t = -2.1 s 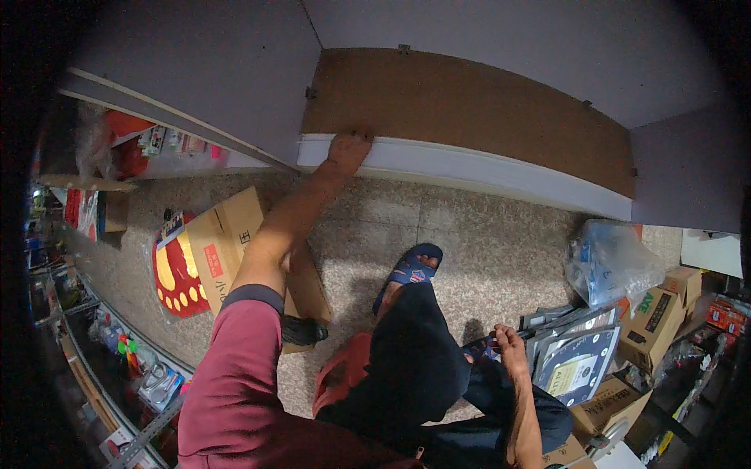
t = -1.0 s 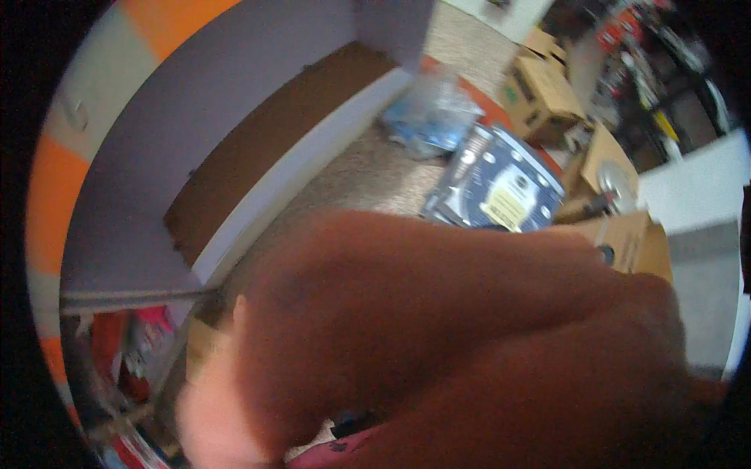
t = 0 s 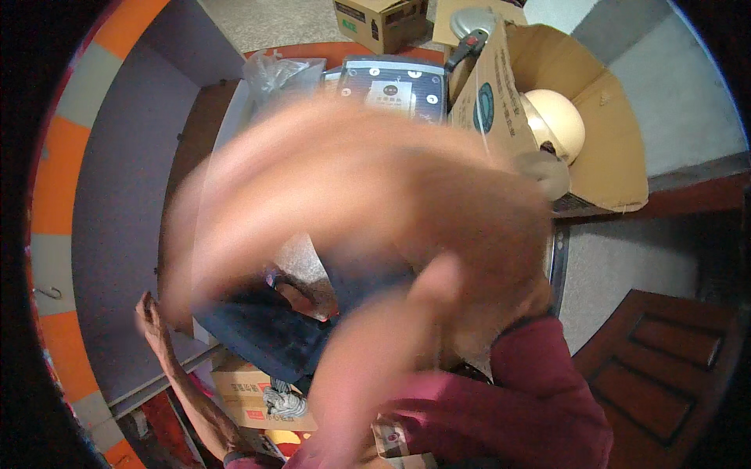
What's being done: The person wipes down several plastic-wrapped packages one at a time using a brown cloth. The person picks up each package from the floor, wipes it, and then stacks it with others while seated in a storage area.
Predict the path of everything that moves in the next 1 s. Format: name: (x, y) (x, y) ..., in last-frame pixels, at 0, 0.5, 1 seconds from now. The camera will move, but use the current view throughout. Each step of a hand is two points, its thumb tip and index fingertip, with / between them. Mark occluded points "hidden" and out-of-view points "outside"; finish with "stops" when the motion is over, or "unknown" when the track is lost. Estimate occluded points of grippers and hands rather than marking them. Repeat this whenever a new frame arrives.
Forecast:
brown cloth: (547, 176) (522, 186) (161, 167)
left hand: (173, 269)/(169, 259) (160, 224)/(161, 206) (201, 182)/(194, 139)
right hand: (320, 227)/(278, 166) (566, 163)/(565, 151) (184, 89)/(193, 81)

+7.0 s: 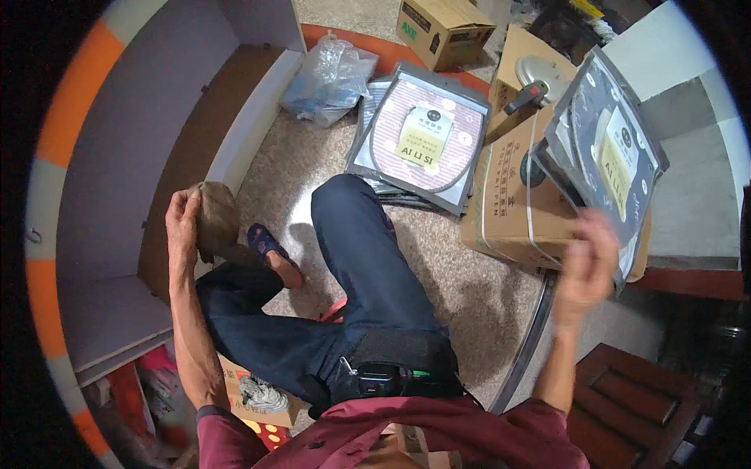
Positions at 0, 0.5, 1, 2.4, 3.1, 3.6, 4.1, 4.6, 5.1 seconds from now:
brown cloth: hidden (215, 222) (202, 227) (213, 207) (208, 220) (354, 107) (317, 220) (287, 246) (313, 249)
purple striped seat cover package: (422, 137) (430, 129) (419, 130) (377, 152) (367, 147) (339, 164) (357, 162) (311, 170) (351, 178)
right hand: (580, 244)/(593, 221) (462, 193)/(454, 198) (474, 161)/(467, 161) (452, 153)/(471, 150) (419, 130)/(424, 133) (384, 139)/(382, 137) (408, 122)/(407, 121) (378, 126)/(377, 121) (384, 118)/(393, 113)

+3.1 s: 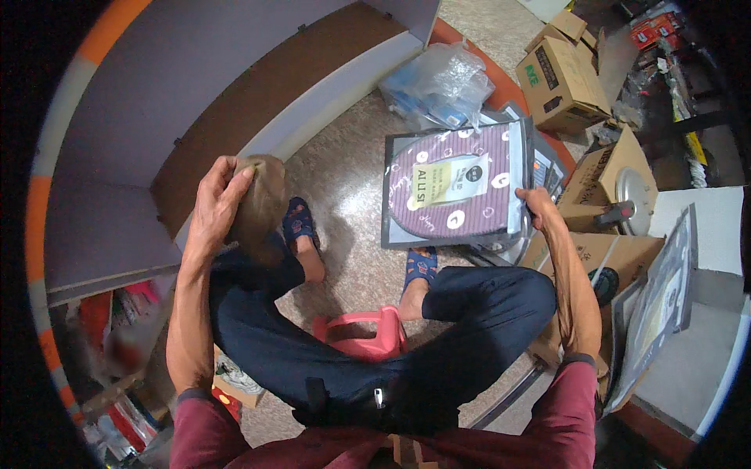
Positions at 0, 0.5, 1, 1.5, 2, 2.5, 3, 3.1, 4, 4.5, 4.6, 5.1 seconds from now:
brown cloth: (259, 205) (504, 171) (371, 236) (328, 249) (360, 270) (303, 314) (237, 346) (236, 330) (399, 248) (386, 247) (385, 257) (426, 217)
purple striped seat cover package: (455, 185) (440, 209) (470, 226) (415, 208) (447, 230) (395, 185) (345, 219) (350, 226) (416, 200) (361, 234) (346, 224) (387, 221)
closed cardboard box with red label: (235, 381) (235, 381) (235, 381) (235, 381) (235, 381) (235, 381) (235, 381) (235, 381) (235, 381) (235, 381) (235, 381) (217, 344)
left hand: (251, 172)/(250, 176) (463, 214)/(463, 171) (364, 227)/(368, 229) (331, 221)/(335, 229) (368, 239)/(373, 238) (261, 289)/(291, 273) (197, 337)/(207, 295) (210, 334)/(221, 277) (400, 225)/(401, 198) (390, 268)/(405, 216) (343, 298)/(347, 242) (204, 372)/(203, 372)
right hand: (515, 193)/(514, 196) (502, 209)/(496, 201) (548, 219)/(540, 209) (526, 214)/(516, 197) (530, 204)/(528, 190) (509, 202)/(502, 158) (426, 258)/(429, 199) (401, 265)/(408, 212) (422, 233)/(417, 194) (412, 228)/(413, 196) (417, 221)/(418, 191) (459, 199)/(476, 171)

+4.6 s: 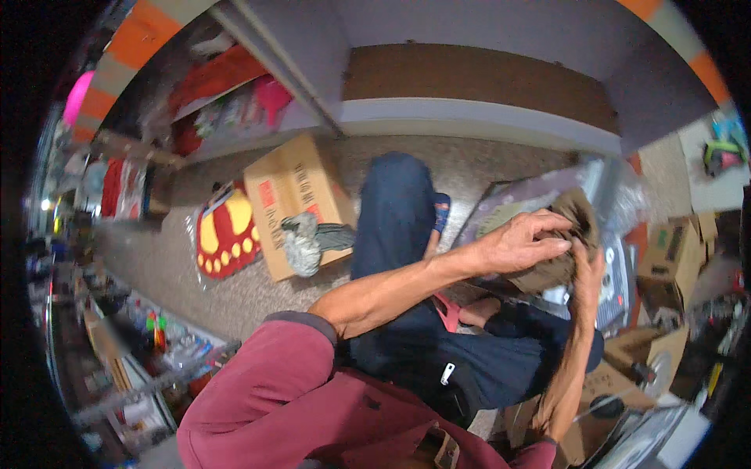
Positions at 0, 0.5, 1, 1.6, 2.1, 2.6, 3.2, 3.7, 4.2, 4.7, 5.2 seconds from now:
brown cloth: (560, 244) (566, 249) (653, 241) (491, 157) (414, 152) (360, 127) (314, 162) (356, 197) (356, 195) (305, 165) (308, 124)
purple striped seat cover package: (528, 211) (530, 232) (597, 202) (415, 152) (359, 139) (316, 141) (268, 162) (315, 182) (333, 182) (345, 186) (355, 197)
closed cardboard box with red label: (297, 202) (291, 203) (288, 201) (315, 193) (294, 195) stops
grey-green striped cloth bundle: (307, 242) (307, 242) (307, 242) (307, 242) (300, 211) (212, 162) outside hidden hidden hidden hidden
left hand: (557, 239)/(565, 218) (254, 212)/(250, 211) (257, 219)/(255, 214) (308, 216)/(301, 197) (280, 212)/(279, 199) (177, 163)/(177, 145) unknown
right hand: (581, 242)/(583, 229) (601, 250)/(609, 247) (689, 283)/(695, 251) (547, 152)/(560, 131) (452, 123)/(475, 101) (409, 103)/(423, 80) (341, 147)/(352, 131) (388, 189)/(379, 198) (404, 204)/(401, 215) (399, 216)/(404, 221) (408, 222)/(415, 228)

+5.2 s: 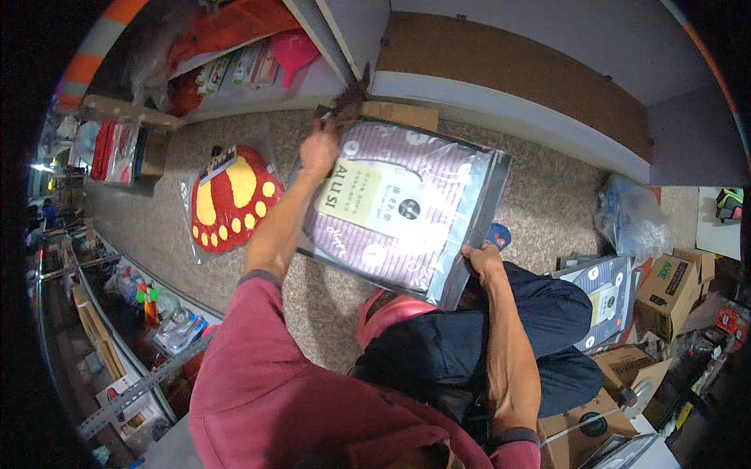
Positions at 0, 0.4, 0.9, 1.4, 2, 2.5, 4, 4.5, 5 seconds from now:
brown cloth: (349, 103) (362, 183) (255, 242) (302, 269) (267, 287) (283, 299) (426, 113) (445, 227) (432, 228)
purple striped seat cover package: (397, 205) (390, 201) (375, 204) (404, 220) (362, 225) (377, 201) (370, 206) (361, 201) (355, 208)
left hand: (349, 160)/(354, 142) (374, 221)/(388, 201) (250, 223)/(252, 213) (289, 253)/(296, 248) (260, 273)/(256, 262) (296, 275)/(294, 261) (424, 166)/(427, 147) (452, 243)/(459, 221) (451, 250)/(454, 225)
right hand: (460, 249)/(464, 253) (460, 235)/(463, 238) (462, 236)/(463, 241) (497, 249)/(525, 223) (461, 247)/(474, 233) (455, 258)/(461, 249) (436, 257)/(441, 259) (441, 257)/(443, 257) (469, 231)/(453, 244)

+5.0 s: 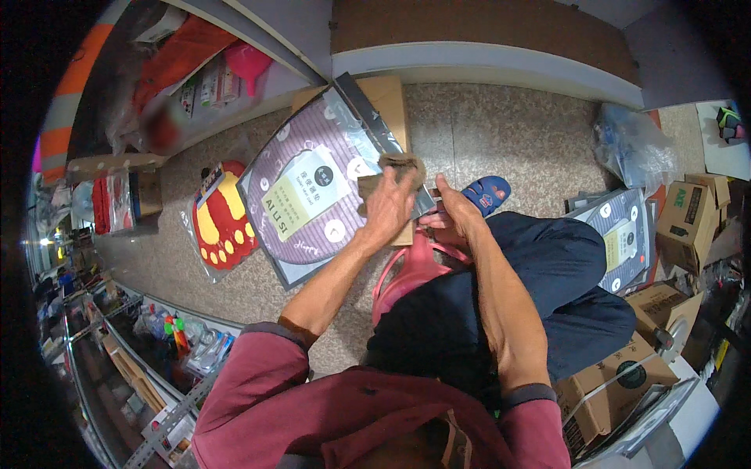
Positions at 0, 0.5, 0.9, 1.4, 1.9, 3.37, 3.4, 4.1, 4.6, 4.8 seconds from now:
brown cloth: (391, 182) (357, 225) (400, 213) (329, 242) (318, 245) (273, 262) (277, 261) (318, 157) (314, 183) (340, 189)
purple striped seat cover package: (319, 184) (332, 180) (362, 173) (361, 171) (373, 173) (338, 205) (337, 206) (367, 115) (352, 144) (383, 158)
left hand: (416, 199)/(413, 173) (368, 226)/(357, 200) (404, 215)/(395, 185) (327, 233)/(309, 211) (305, 245)/(289, 232) (249, 248)/(255, 232) (250, 245)/(256, 229) (300, 147)/(307, 140) (298, 179)/(303, 175) (318, 181)/(323, 177)
right hand: (437, 178)/(428, 195) (415, 198)/(421, 209) (473, 170)/(474, 175) (465, 176)/(470, 179) (477, 175)/(481, 177) (481, 190)/(481, 182) (481, 192)/(480, 184) (477, 228)/(492, 210) (436, 287)/(436, 282) (431, 287)/(429, 286)

